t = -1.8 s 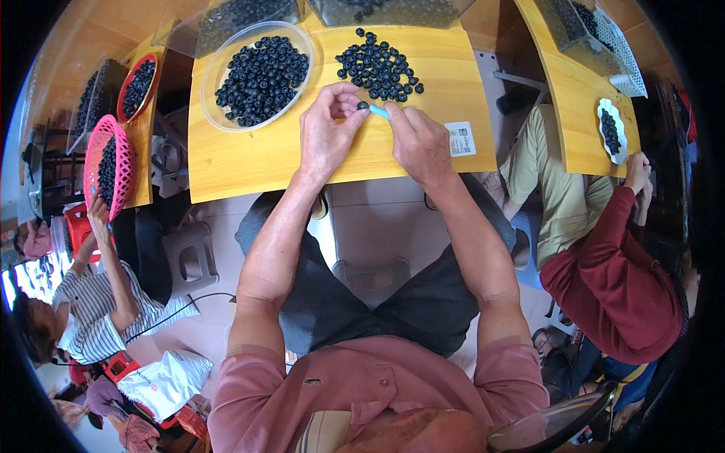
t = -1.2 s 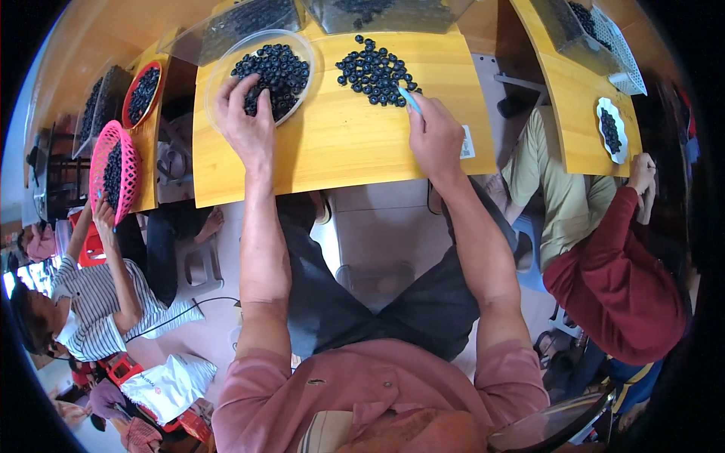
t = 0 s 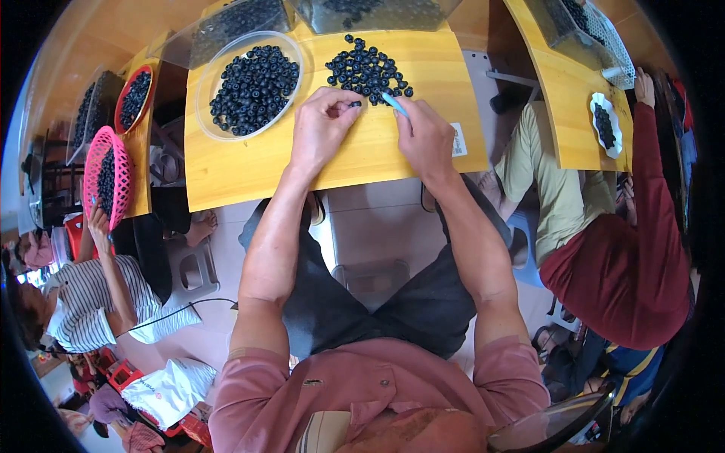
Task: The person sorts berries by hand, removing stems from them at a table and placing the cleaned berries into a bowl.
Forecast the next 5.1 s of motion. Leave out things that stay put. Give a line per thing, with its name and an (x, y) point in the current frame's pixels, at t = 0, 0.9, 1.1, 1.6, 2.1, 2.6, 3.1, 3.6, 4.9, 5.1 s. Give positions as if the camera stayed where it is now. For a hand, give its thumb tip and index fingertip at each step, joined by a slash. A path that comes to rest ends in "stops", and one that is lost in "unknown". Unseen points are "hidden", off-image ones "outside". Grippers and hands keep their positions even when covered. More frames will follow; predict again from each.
small light-blue knife: (394, 103) (369, 112) (368, 112) (380, 103) (402, 94) (410, 94) (407, 95) (384, 109) (372, 108) (385, 106)
dark round berry: hidden hidden hidden hidden hidden (374, 103) (366, 112) (351, 108) (336, 103) (295, 84)
left hand: (358, 110)/(357, 98) (354, 113)/(347, 91) (356, 114)/(347, 91) (305, 101)/(304, 89) (359, 108)/(363, 94) (364, 113)/(369, 102) (371, 116)/(369, 106) (352, 115)/(347, 105) (338, 111)/(333, 91) (292, 96)/(288, 85)
right hand: (400, 110)/(398, 99) (381, 120)/(379, 110) (383, 122)/(380, 108) (385, 114)/(383, 100) (403, 102)/(401, 90) (411, 99)/(410, 86) (409, 100)/(406, 87) (390, 117)/(389, 104) (386, 120)/(381, 107) (390, 116)/(388, 102)

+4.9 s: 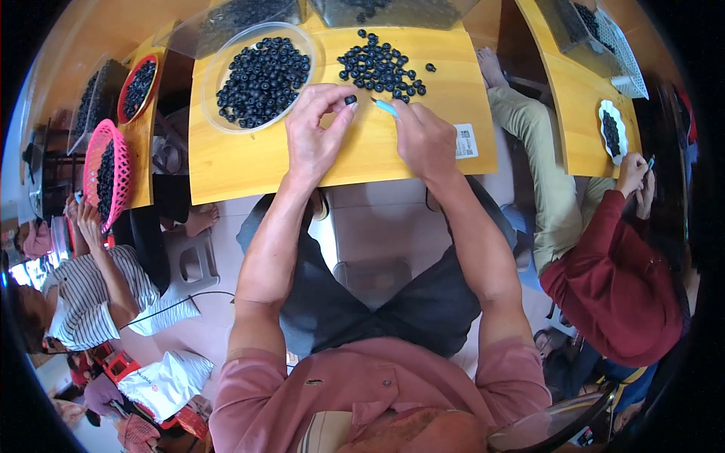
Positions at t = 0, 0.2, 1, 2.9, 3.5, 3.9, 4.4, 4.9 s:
small light-blue knife: (385, 106) (399, 105) (451, 90) (380, 112) (383, 110) (385, 108) (387, 109) (381, 114)
dark round berry: (350, 100) (309, 78) hidden hidden hidden hidden hidden hidden
dark round berry: hidden hidden hidden (364, 106) (334, 99) (345, 105) (354, 105) (362, 107)
left hand: (351, 108)/(347, 87) (304, 90)/(301, 79) (385, 110)/(394, 96) (366, 114)/(356, 92) (337, 105)/(334, 91) (351, 109)/(347, 96) (354, 108)/(353, 97) (363, 113)/(354, 96)
right hand: (400, 119)/(395, 105) (404, 115)/(402, 101) (448, 94)/(451, 83) (391, 120)/(389, 106) stops

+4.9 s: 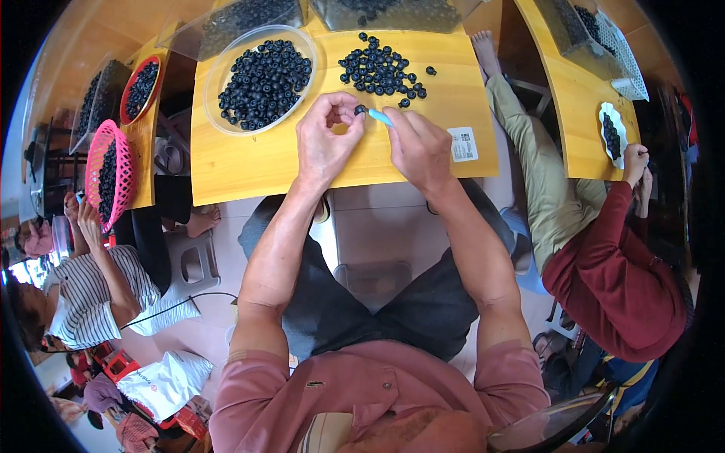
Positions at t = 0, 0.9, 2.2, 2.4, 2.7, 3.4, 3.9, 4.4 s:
small light-blue knife: (379, 117) (388, 111) (440, 91) (433, 96) (407, 103) (382, 113) (380, 110) (389, 105)
dark round berry: (360, 110) (332, 104) hidden hidden hidden hidden hidden hidden
dark round berry: (404, 103) (404, 103) (400, 110) (395, 109) (370, 103) (364, 106) (365, 105) (343, 102)
left hand: (362, 116)/(352, 99) (328, 108)/(328, 94) (401, 115)/(402, 106) (397, 115)/(396, 102) (375, 109)/(367, 91) (366, 111)/(361, 91) (366, 111)/(353, 88) (344, 110)/(335, 92)
right hand: (392, 126)/(387, 110) (399, 120)/(395, 108) (440, 98)/(442, 87) (433, 100)/(434, 91) (407, 110)/(410, 101) (389, 121)/(391, 109) (390, 119)/(389, 107) (397, 115)/(396, 100)

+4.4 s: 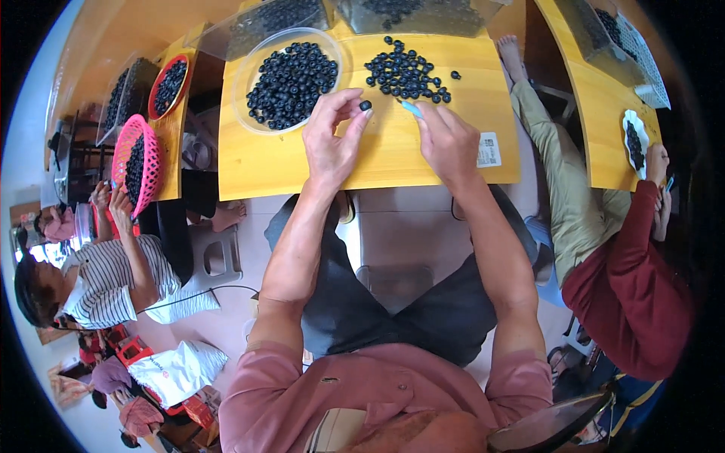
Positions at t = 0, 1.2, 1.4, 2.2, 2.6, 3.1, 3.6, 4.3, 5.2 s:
small light-blue knife: (411, 109) (458, 68) (430, 100) (409, 129) (419, 117) (420, 111) (398, 117) stops
dark round berry: (455, 75) hidden hidden (384, 111) (390, 114) (389, 114) (379, 111) stops
left hand: (366, 113)/(357, 95) (378, 121)/(379, 110) (391, 113)/(395, 102) (386, 114)/(387, 105) (392, 120)/(388, 110) (390, 123)/(384, 111) (384, 118)/(376, 108) stops
right hand: (419, 119)/(418, 104) (449, 79)/(457, 74) (412, 102)/(421, 89) (391, 125)/(389, 108) (396, 121)/(396, 109) (392, 118)/(399, 110) (408, 125)/(406, 110) stops

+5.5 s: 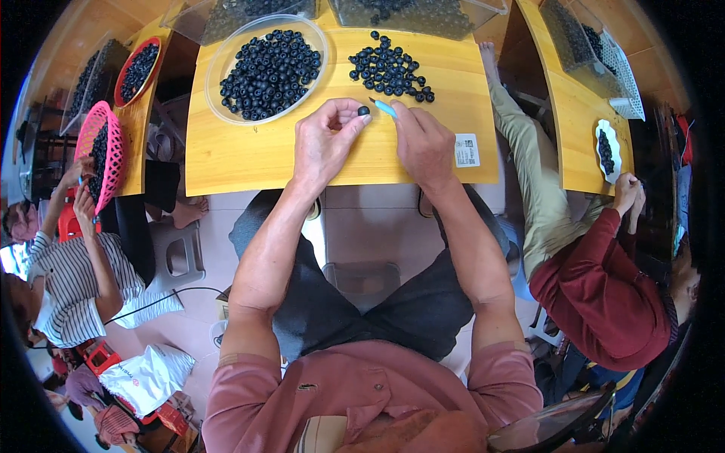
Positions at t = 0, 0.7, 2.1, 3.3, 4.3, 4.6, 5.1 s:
small light-blue knife: (385, 109) (390, 109) (380, 118) (430, 95) (407, 103) (393, 110) (388, 111)
left hand: (365, 117)/(358, 107) (352, 105)/(350, 95) (364, 118)/(354, 94) (361, 98)/(365, 83) (369, 104)/(365, 94) (367, 105)/(358, 85) (372, 110)/(365, 87)
right hand: (398, 120)/(394, 104) (399, 119)/(398, 104) (395, 125)/(390, 110) (432, 106)/(433, 92) (411, 112)/(412, 100) (403, 119)/(404, 105) (400, 122)/(399, 107)

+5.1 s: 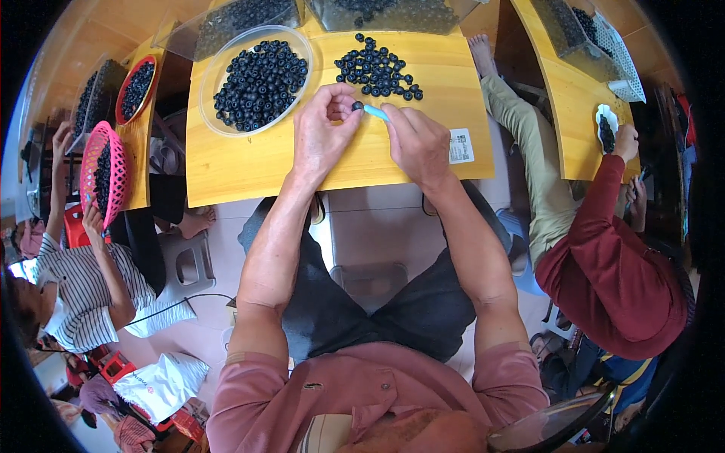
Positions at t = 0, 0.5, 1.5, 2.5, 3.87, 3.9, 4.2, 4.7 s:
small light-blue knife: (375, 112) (373, 110) (407, 95) (404, 102) (372, 111) (372, 111) (374, 105) (396, 98)
dark round berry: hidden hidden hidden (354, 99) (355, 104) (355, 104) (335, 103) hidden
left hand: (359, 112)/(351, 90) (358, 113)/(348, 90) (322, 94)/(324, 81) (353, 109)/(359, 94) (357, 112)/(342, 84) (356, 112)/(340, 84) (338, 111)/(323, 86) (269, 94)/(265, 86)
right hand: (388, 122)/(385, 107) (391, 121)/(383, 105) (408, 103)/(409, 90) (404, 108)/(402, 97) (389, 120)/(382, 103) (388, 120)/(382, 104) (391, 116)/(386, 102) (397, 106)/(399, 94)

